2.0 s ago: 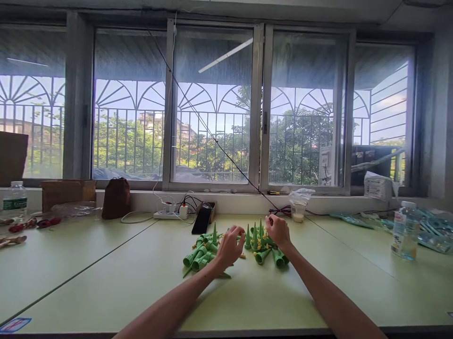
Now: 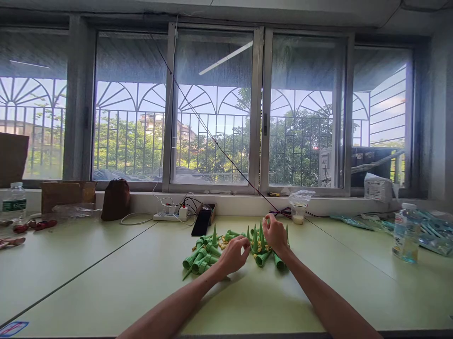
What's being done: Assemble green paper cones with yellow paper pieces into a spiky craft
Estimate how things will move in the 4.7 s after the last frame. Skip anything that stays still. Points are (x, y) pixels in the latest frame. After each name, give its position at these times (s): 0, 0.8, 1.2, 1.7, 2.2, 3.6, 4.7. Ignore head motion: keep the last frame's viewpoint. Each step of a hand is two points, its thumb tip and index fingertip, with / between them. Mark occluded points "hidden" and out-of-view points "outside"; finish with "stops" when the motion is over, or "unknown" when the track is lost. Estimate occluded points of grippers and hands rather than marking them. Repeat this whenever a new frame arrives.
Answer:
left hand: (247, 247)/(250, 252) (240, 245)/(243, 234) (240, 248)/(242, 240) (236, 244)/(238, 231) (237, 247)/(237, 236) (236, 250)/(237, 237) (235, 257)/(240, 255)
right hand: (265, 220)/(265, 221) (245, 237)/(246, 244) (244, 239)/(247, 246) (243, 242)/(247, 249) (242, 244)/(248, 252) (240, 251)/(243, 258) (241, 256)/(242, 263)

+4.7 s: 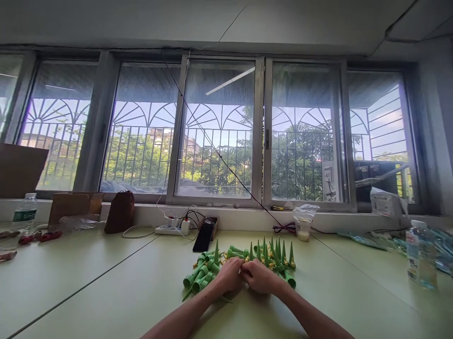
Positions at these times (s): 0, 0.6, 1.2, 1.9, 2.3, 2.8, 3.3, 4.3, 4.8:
left hand: (239, 276)/(243, 274) (241, 276)/(245, 273) (248, 282)/(247, 278) (247, 266)/(245, 272) (247, 271)/(246, 275) (248, 278)/(247, 278) (248, 277)/(248, 278) stops
right hand: (245, 275)/(246, 283) (246, 275)/(247, 283) (250, 258)/(250, 265) (252, 253)/(252, 261) (251, 253)/(251, 261) (255, 247)/(255, 253) (256, 252)/(255, 253) (255, 253)/(254, 252) (256, 251)/(254, 247)

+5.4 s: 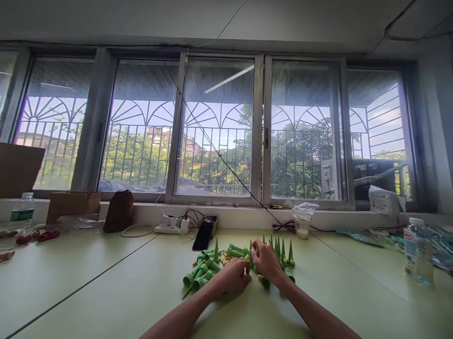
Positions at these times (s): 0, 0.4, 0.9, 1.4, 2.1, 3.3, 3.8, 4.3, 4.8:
green paper cone: hidden hidden hidden (245, 252) (244, 248) (244, 258) stops
left hand: (246, 277)/(250, 277) (247, 278)/(249, 278) (248, 273)/(249, 269) (248, 262)/(248, 262) (243, 254)/(243, 256) (243, 266)/(245, 267) stops
right hand: (254, 251)/(252, 248) (256, 249)/(255, 242) (252, 244)/(253, 252) (250, 243)/(250, 253) (249, 253)/(248, 257) (251, 259)/(249, 263) (250, 263)/(247, 266) stops

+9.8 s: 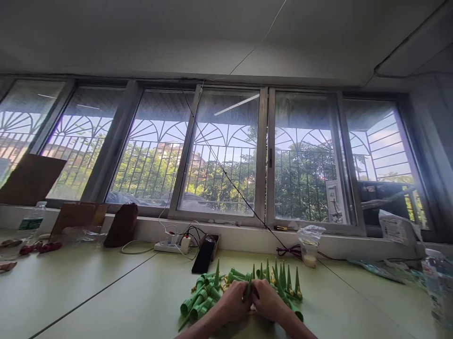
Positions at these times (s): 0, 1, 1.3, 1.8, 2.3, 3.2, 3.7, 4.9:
green paper cone: (248, 289) (248, 286) (248, 285) (249, 284) (250, 282) (246, 278) stops
left hand: (247, 301)/(249, 302) (247, 295)/(248, 295) (248, 292)/(249, 295) (249, 292)/(249, 296) (248, 292)/(249, 296) (248, 289)/(248, 285) (248, 288)/(248, 283) (249, 289)/(249, 278)
right hand: (255, 294)/(252, 299) (255, 290)/(251, 296) (254, 288)/(250, 292) (255, 286)/(250, 291) stops

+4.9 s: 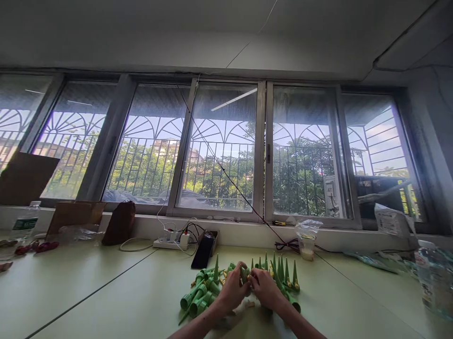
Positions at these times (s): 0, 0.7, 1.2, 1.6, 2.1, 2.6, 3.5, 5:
right hand: (252, 277)/(251, 285) (253, 280)/(250, 288) (253, 280)/(249, 286) (253, 277)/(249, 284) (252, 273)/(250, 283) (251, 274)/(250, 283) (252, 267)/(251, 277) (252, 268)/(252, 279)

